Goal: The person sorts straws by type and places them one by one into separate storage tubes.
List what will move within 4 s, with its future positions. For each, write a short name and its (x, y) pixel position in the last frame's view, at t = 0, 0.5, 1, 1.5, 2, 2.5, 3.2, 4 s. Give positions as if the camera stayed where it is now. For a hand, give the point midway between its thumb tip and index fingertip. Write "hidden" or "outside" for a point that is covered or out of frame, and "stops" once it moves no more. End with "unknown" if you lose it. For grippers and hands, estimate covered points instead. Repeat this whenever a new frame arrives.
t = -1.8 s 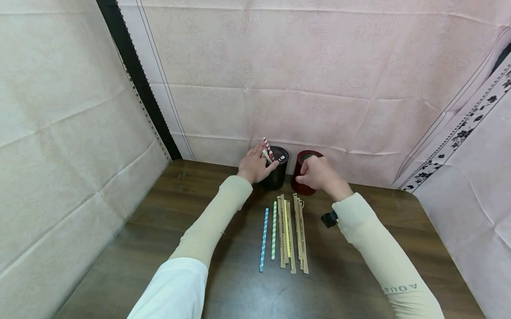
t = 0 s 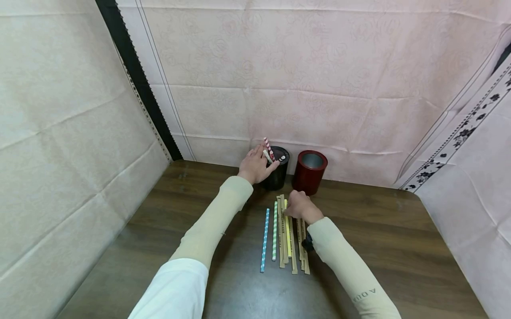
yellow straw: (288, 229) (289, 227) (291, 227) (293, 226) (299, 223) (308, 218) (314, 189) (309, 128)
right hand: (287, 213) (284, 212) (284, 212) (287, 210) (296, 208) (303, 204) (314, 174) (312, 116)

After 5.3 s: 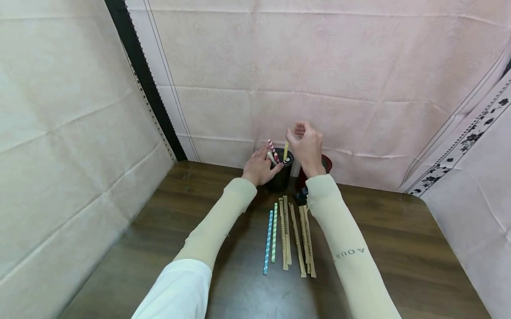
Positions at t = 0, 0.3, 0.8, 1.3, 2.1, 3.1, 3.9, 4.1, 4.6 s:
yellow straw: (286, 152) (273, 150) stops
green and white striped straw: (275, 232) (275, 232) (275, 232) (275, 232) (275, 232) (276, 232) (281, 232) (282, 231) (287, 227)
right hand: (289, 127) (295, 129) (296, 142) (290, 166) (280, 207) (277, 217) (277, 217) (278, 217) (285, 212)

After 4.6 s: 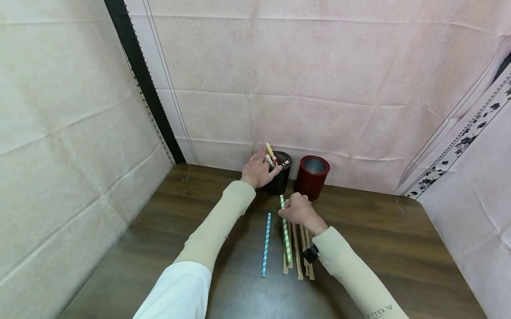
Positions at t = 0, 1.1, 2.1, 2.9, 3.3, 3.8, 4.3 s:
green and white striped straw: (286, 229) (300, 187) (301, 127) (289, 138) (284, 156) (271, 152) (271, 152)
right hand: (283, 214) (299, 172) (303, 117) (290, 127) (286, 137) (289, 143) (289, 162)

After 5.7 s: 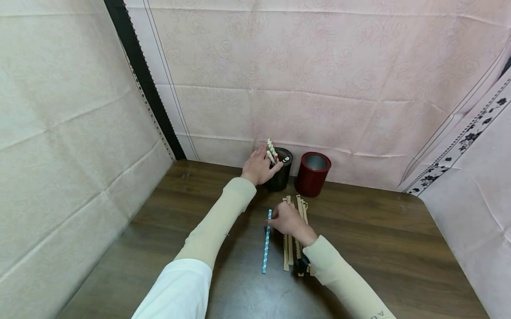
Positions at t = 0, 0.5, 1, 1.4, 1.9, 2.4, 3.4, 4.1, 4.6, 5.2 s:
blue and white striped straw: (267, 241) (267, 241) (271, 240) (274, 240) (284, 234) (297, 216) (306, 160) (293, 122) (288, 129) (278, 156)
right hand: (270, 225) (268, 226) (268, 223) (270, 222) (281, 214) (295, 197) (306, 141) (294, 107) (289, 113) (288, 125)

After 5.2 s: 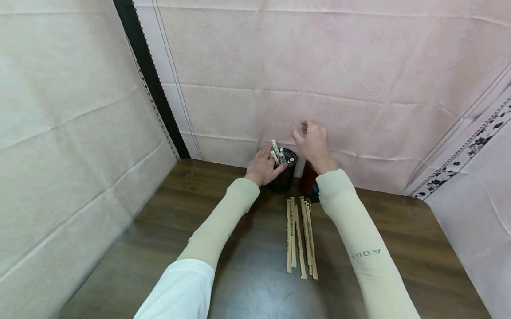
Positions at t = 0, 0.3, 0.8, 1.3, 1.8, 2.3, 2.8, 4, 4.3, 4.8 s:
right hand: (294, 126) (309, 127) (327, 146) (327, 159) (321, 160) (321, 162) unknown

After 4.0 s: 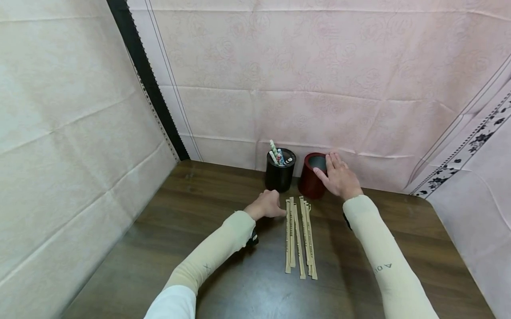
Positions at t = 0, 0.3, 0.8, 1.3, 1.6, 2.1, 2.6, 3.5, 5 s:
brown paper-wrapped straw: (288, 236) (288, 236) (285, 234) (285, 234) (286, 233) (286, 218) (285, 191) (298, 138) (318, 148)
left hand: (278, 211) (283, 215) (284, 213) (284, 214) (284, 212) (285, 199) (284, 172) (297, 122) (315, 136)

